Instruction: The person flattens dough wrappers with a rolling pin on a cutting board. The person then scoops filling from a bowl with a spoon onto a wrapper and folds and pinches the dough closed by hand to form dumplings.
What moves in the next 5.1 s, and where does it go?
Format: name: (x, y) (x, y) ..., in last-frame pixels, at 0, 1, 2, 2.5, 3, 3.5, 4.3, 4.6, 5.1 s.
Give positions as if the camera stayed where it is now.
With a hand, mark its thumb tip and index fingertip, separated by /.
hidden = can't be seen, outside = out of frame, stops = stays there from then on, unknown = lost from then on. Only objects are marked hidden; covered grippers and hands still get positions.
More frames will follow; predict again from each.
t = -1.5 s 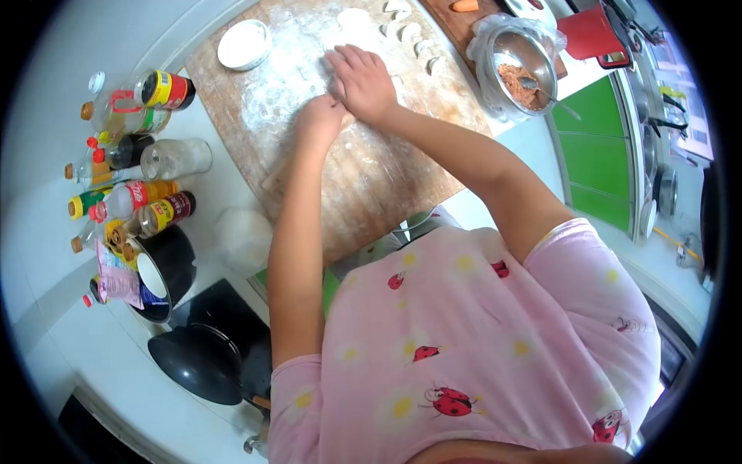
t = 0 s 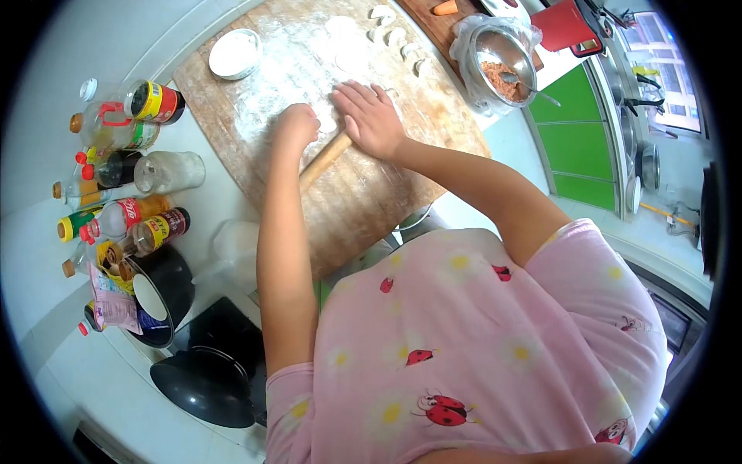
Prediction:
wooden rolling pin: (337, 145) (333, 147) (330, 148) (328, 149) (318, 140) (327, 156) (325, 156) (328, 161) (312, 152)
round dough wrapper: (326, 116) (320, 123) (320, 130) (321, 133) (312, 119) (308, 138) (309, 146) (300, 147) (301, 141)
left hand: (317, 123)/(316, 125) (311, 122)/(313, 125) (308, 124)/(308, 128) (311, 130)/(308, 134) (307, 129)/(305, 131) (302, 133)/(301, 134) (300, 137)/(299, 138) (294, 140)/(292, 140) (296, 150)/(295, 147)
right hand: (344, 110)/(333, 87) (343, 121)/(331, 98) (338, 128)/(330, 103) (337, 134)/(329, 110) (320, 119)/(314, 94) (341, 150)/(333, 125) (339, 158)/(330, 131) (340, 164)/(332, 136) (321, 146)/(314, 117)

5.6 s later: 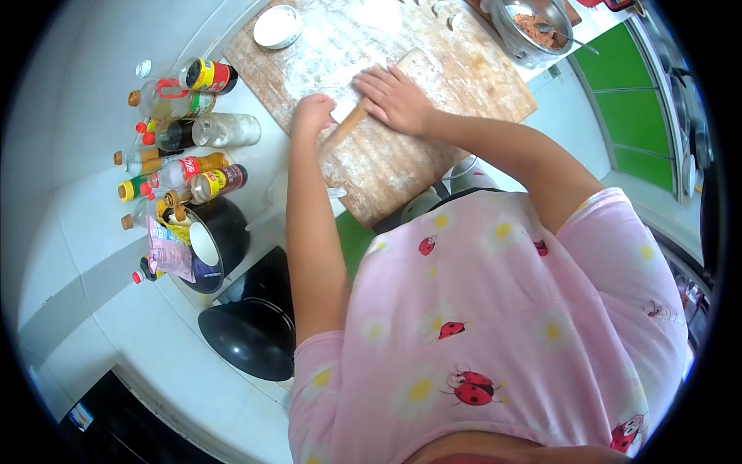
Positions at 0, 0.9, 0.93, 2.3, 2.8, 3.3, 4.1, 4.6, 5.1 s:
wooden rolling pin: (362, 109) (350, 84) (342, 79) (304, 47) stops
round dough wrapper: (342, 109) (325, 139) (328, 146) (376, 138) (444, 64) (510, 39) (520, 48) stops
metal spoon: (567, 37) (567, 37) (567, 37) (567, 37) (567, 37) (564, 34) (567, 31) (562, 38) (547, 25)
pile of dough wrappers: (380, 13) (380, 13) (380, 13) (446, 82) stops
left hand: (334, 107)/(333, 105) (322, 139)/(319, 135) (321, 144)/(319, 140) (358, 141)/(359, 126) (438, 64)/(432, 50) (513, 41)/(503, 29) (515, 38)/(516, 38) (510, 37)/(514, 38) (509, 36)/(511, 36)
right hand: (369, 105)/(360, 80) (376, 71)/(362, 66) (369, 66)/(354, 62) (453, 82)/(448, 68) (462, 51)/(447, 47) (578, 39)/(567, 28) (580, 33)/(577, 32) (574, 44)/(567, 38) (559, 27)/(551, 25)

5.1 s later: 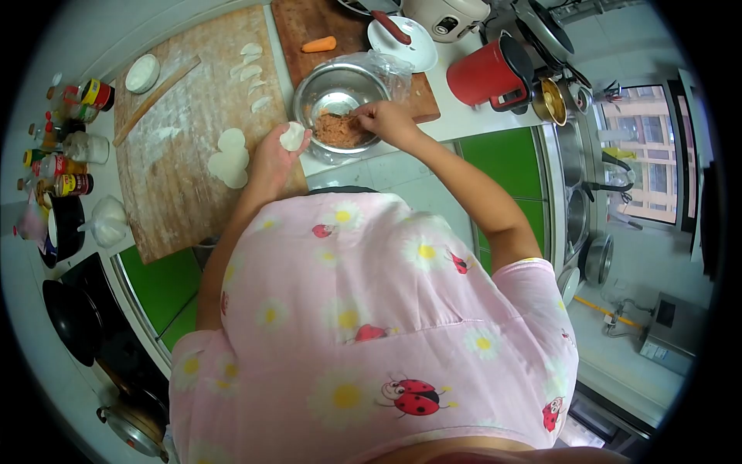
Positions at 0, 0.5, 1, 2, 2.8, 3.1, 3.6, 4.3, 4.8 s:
metal spoon: (352, 117) (384, 110) (362, 134) (368, 128) (354, 142) (349, 122) (379, 129) (363, 149) (363, 132)
right hand: (362, 120)/(357, 117) (393, 117)/(395, 116) (372, 144)/(373, 140) (381, 140)/(384, 139) (376, 149)/(370, 144) (375, 135)/(363, 128) (390, 141)/(390, 136) (373, 152)/(369, 147) (388, 134)/(377, 135)

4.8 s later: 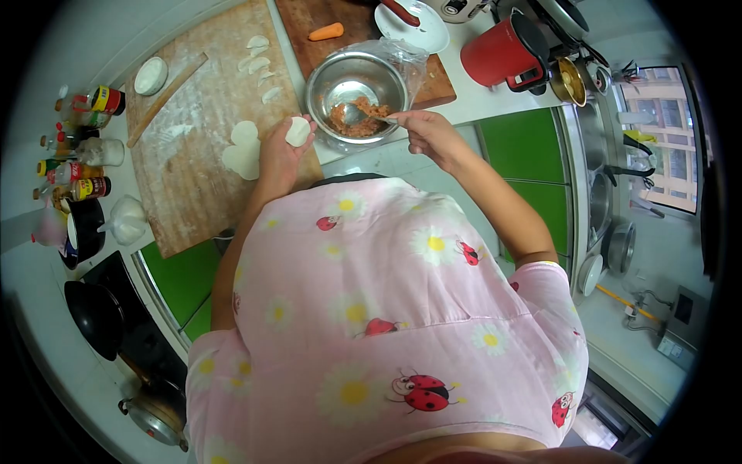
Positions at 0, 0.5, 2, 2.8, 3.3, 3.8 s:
round dough wrapper: (298, 131) (326, 105) (330, 102) (362, 99) stops
metal spoon: (374, 117) (372, 106) (398, 104) hidden hidden hidden
left hand: (288, 120)/(300, 116) (310, 92)/(327, 85) (312, 89)/(333, 86) (354, 98)/(373, 87) (372, 104)/(376, 87) (369, 105)/(367, 75)
right hand: (400, 118)/(390, 120) (400, 114)/(386, 112) (424, 126)/(414, 110) (372, 111)/(376, 104) (372, 100)/(377, 91) (373, 102)/(372, 94)

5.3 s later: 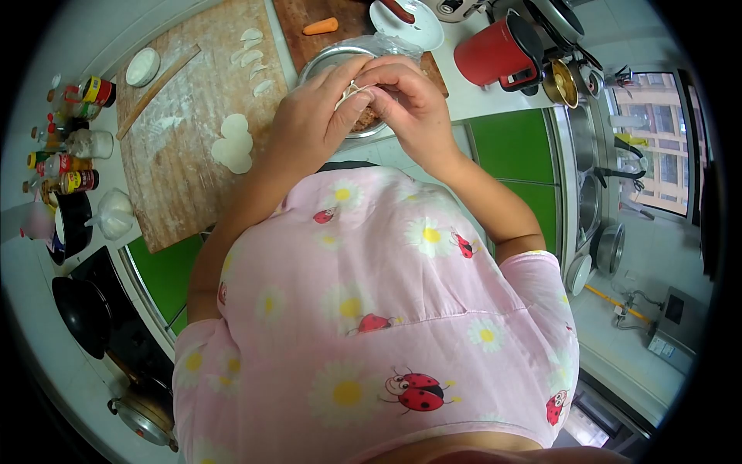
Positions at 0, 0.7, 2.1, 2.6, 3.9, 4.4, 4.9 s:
round dough wrapper: (352, 93) (360, 81) (342, 56) (344, 55) (340, 59) (339, 55) (340, 70)
left hand: (367, 96)/(363, 57) (357, 86)/(361, 62) (335, 60)/(342, 43) (347, 69)/(349, 45) (355, 64)/(365, 45) (342, 60)/(358, 50) (329, 60)/(353, 65)
right hand: (367, 93)/(362, 83) (369, 82)/(367, 63) (357, 54)/(352, 48) (368, 58)/(366, 37) (353, 58)/(345, 46) (401, 16)/(350, 9) (350, 49)/(318, 50)

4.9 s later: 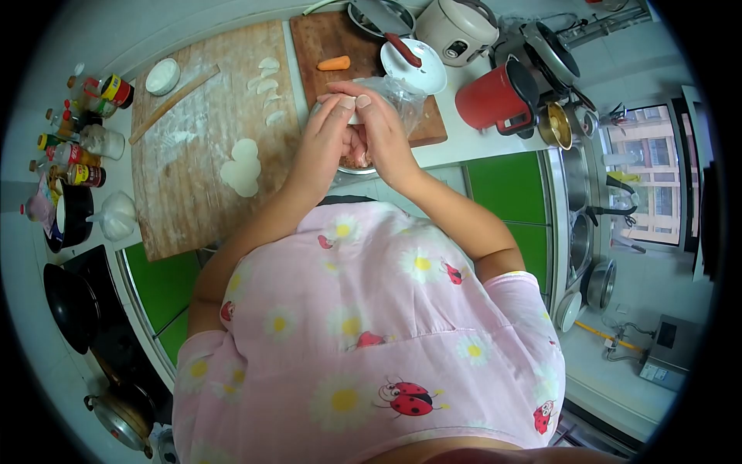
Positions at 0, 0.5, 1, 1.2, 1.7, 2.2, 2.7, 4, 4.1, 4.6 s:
round dough wrapper: (354, 113) (360, 110) (354, 112) (349, 116) (249, 105) (250, 101) (254, 106) stops
metal spoon: (382, 144) (382, 144) (382, 144) (382, 144) (382, 144) (382, 144) (382, 148) (379, 157) (390, 155) (375, 169)
round dough wrapper: (245, 150) (245, 150) (245, 150) (245, 150) (245, 150) (245, 150) (245, 150) (316, 183) (320, 186) (326, 185)
left hand: (345, 101)/(365, 108) (343, 99)/(364, 109) (350, 114)/(356, 104) (351, 121)/(352, 106) (254, 107)/(252, 104) (253, 107)/(249, 101) (233, 141)/(232, 139) (313, 166)/(323, 168) (318, 169)/(330, 172) (325, 167)/(336, 173)
right hand: (365, 94)/(335, 91) (387, 89)/(354, 76) (365, 109)/(368, 109) (367, 107)/(364, 99) (405, 145)/(408, 125) (408, 156)/(414, 138) (397, 166)/(397, 147) (398, 172)/(393, 166) (401, 168)/(400, 163) (383, 176)/(383, 173)

